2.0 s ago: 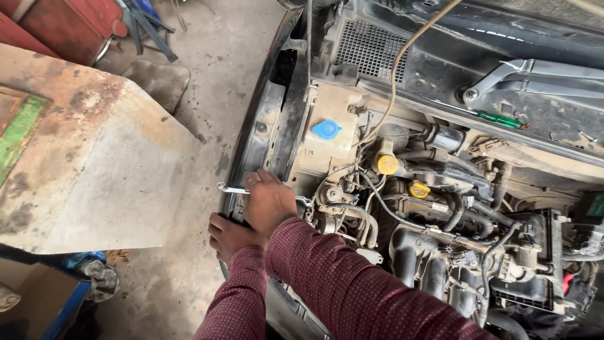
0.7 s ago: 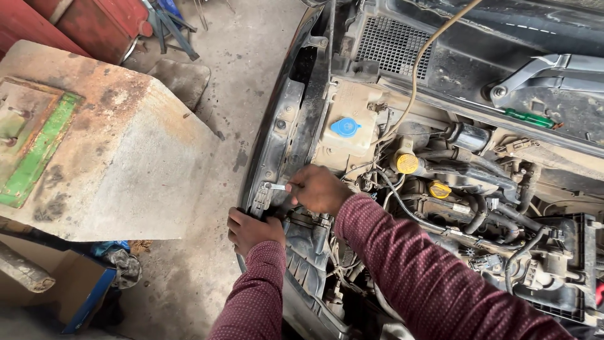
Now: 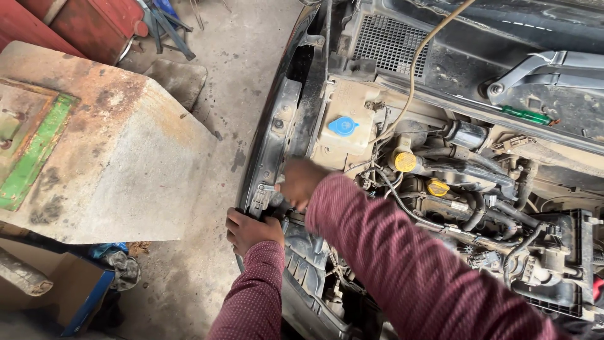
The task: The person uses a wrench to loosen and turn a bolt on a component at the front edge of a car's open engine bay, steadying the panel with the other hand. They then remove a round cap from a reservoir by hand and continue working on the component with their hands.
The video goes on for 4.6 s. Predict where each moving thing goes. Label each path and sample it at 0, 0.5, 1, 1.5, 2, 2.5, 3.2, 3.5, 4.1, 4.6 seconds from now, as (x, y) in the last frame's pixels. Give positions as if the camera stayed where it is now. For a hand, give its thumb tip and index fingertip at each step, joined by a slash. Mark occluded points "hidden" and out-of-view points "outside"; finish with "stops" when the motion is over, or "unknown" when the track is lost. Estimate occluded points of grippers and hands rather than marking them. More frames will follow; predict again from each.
silver offset ring wrench: (300, 189) (298, 213) (305, 188) (296, 163) (294, 215) (300, 195) (293, 163) (296, 207) (303, 185) (295, 160)
left hand: (268, 220)/(229, 212) (271, 218)/(229, 212) (270, 221)/(231, 212) (269, 221)/(229, 211) (279, 228)/(231, 212) (268, 222)/(228, 212) (269, 221)/(228, 212) (280, 217)/(229, 213) (268, 221)/(228, 211) (270, 220)/(230, 211)
right hand: (285, 191)/(290, 196) (274, 196)/(280, 216) (275, 184)/(303, 195) (259, 181)/(295, 161) (265, 197)/(284, 208) (264, 182)/(289, 205) (270, 185)/(288, 174) (262, 194)/(284, 207) (268, 179)/(287, 186) (257, 182)/(286, 174)

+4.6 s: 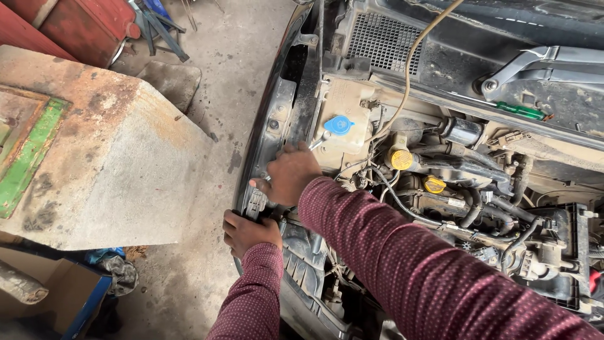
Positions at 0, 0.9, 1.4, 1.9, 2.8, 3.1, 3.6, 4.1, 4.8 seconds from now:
silver offset ring wrench: (292, 161) (289, 205) (287, 165) (298, 194) (297, 174) (298, 179) (302, 186) (366, 242) hidden
left hand: (268, 222)/(227, 214) (274, 217)/(228, 214) (269, 219)/(229, 215) (293, 222)/(231, 217) (269, 224)/(228, 216) (269, 223)/(229, 217) (270, 220)/(229, 215) (266, 227)/(228, 225) (257, 237)/(211, 234)
right hand: (253, 184)/(282, 176) (257, 181)/(267, 191) (255, 192)/(268, 186) (264, 198)/(279, 204) (251, 194)/(270, 189) (255, 198)/(276, 197) (253, 190)/(275, 198) (326, 258)/(328, 240) (499, 114)/(503, 119)

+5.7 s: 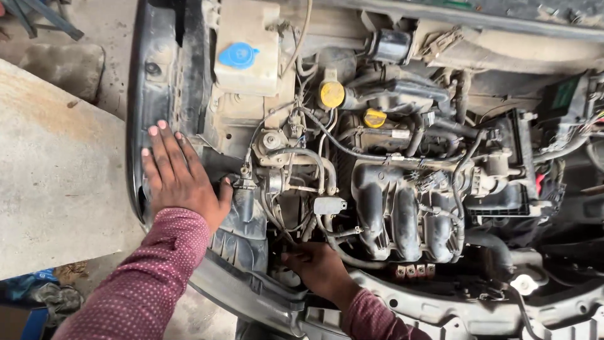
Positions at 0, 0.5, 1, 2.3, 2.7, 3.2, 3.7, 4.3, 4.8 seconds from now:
round dusty rubber cap: hidden hidden hidden hidden hidden (227, 144) (299, 58) outside hidden
left hand: (225, 178)/(174, 131) (227, 175)/(182, 129) (227, 171)/(183, 125) (211, 176)/(179, 128) (211, 178)/(181, 125) (213, 177)/(181, 125) (212, 177)/(184, 122) (208, 173)/(179, 122) (208, 168)/(180, 121)
right hand: (286, 257)/(290, 254) (291, 244)/(284, 258) (295, 228)/(285, 245) (233, 177)/(239, 176) (232, 172)/(233, 166) (254, 152)/(243, 142) (320, 56)/(314, 62) outside (253, 149)/(256, 137)

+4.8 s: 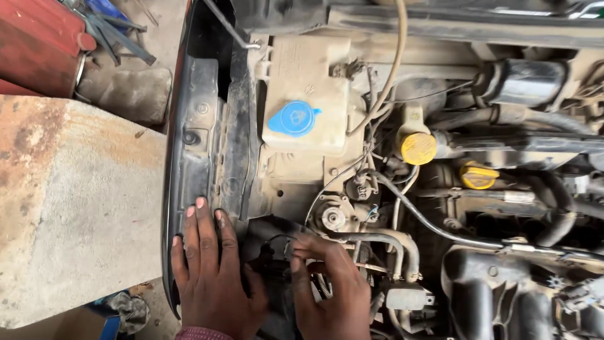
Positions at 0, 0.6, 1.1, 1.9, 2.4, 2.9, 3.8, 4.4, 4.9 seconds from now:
left hand: (246, 267)/(215, 213) (243, 253)/(218, 217) (227, 270)/(224, 257) (239, 316)/(227, 264) (242, 334)/(249, 292) (266, 329)/(251, 279) outside/(247, 295) (270, 335)/(247, 293) (267, 330)/(250, 293)
right hand: (299, 257)/(303, 242) (315, 303)/(315, 297) unknown

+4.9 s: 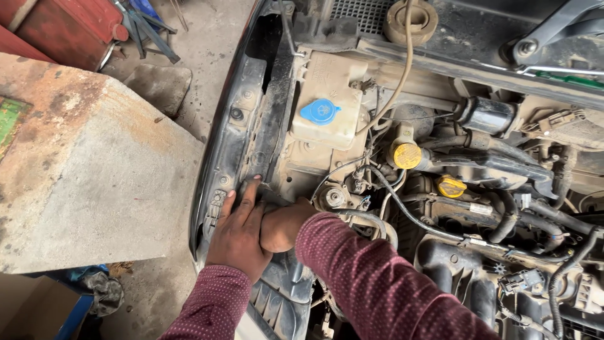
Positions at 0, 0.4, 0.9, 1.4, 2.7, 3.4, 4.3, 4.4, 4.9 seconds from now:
left hand: (271, 229)/(262, 202) (273, 230)/(263, 206) (260, 227)/(263, 214) (259, 232)/(263, 223) (251, 237)/(253, 223) (252, 239)/(252, 245) (255, 241)/(256, 242) (254, 243)/(256, 241) (253, 243)/(261, 223)
right hand: (267, 242)/(273, 239) (265, 243)/(267, 226) (287, 230)/(288, 217) (283, 230)/(292, 223) (287, 245)/(285, 242) (279, 232)/(291, 231) (288, 237)/(285, 218) (291, 238)/(285, 218) (282, 233)/(278, 215)

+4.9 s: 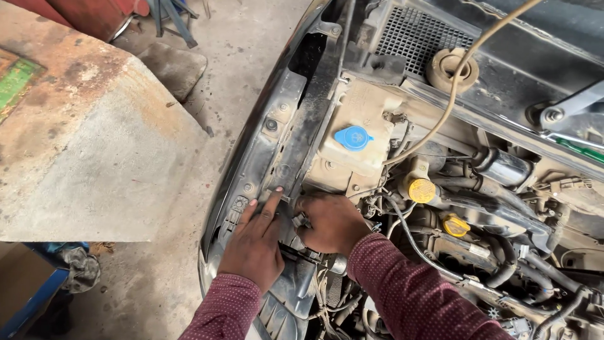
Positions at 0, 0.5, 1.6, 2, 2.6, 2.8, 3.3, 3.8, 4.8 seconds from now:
left hand: (272, 238)/(282, 220) (276, 239)/(279, 221) (286, 239)/(279, 226) (270, 240)/(270, 232) (267, 238)/(271, 233) (272, 242)/(267, 228) (275, 245)/(266, 230) (275, 241)/(271, 219) (274, 239)/(270, 229)
right hand: (301, 232)/(297, 214) (305, 248)/(301, 223) (290, 243)/(302, 215) (301, 232)/(293, 228) (289, 239)/(287, 230) (285, 240)/(286, 235) (285, 242)/(291, 243) (284, 241)/(287, 238) (347, 203)/(340, 195)

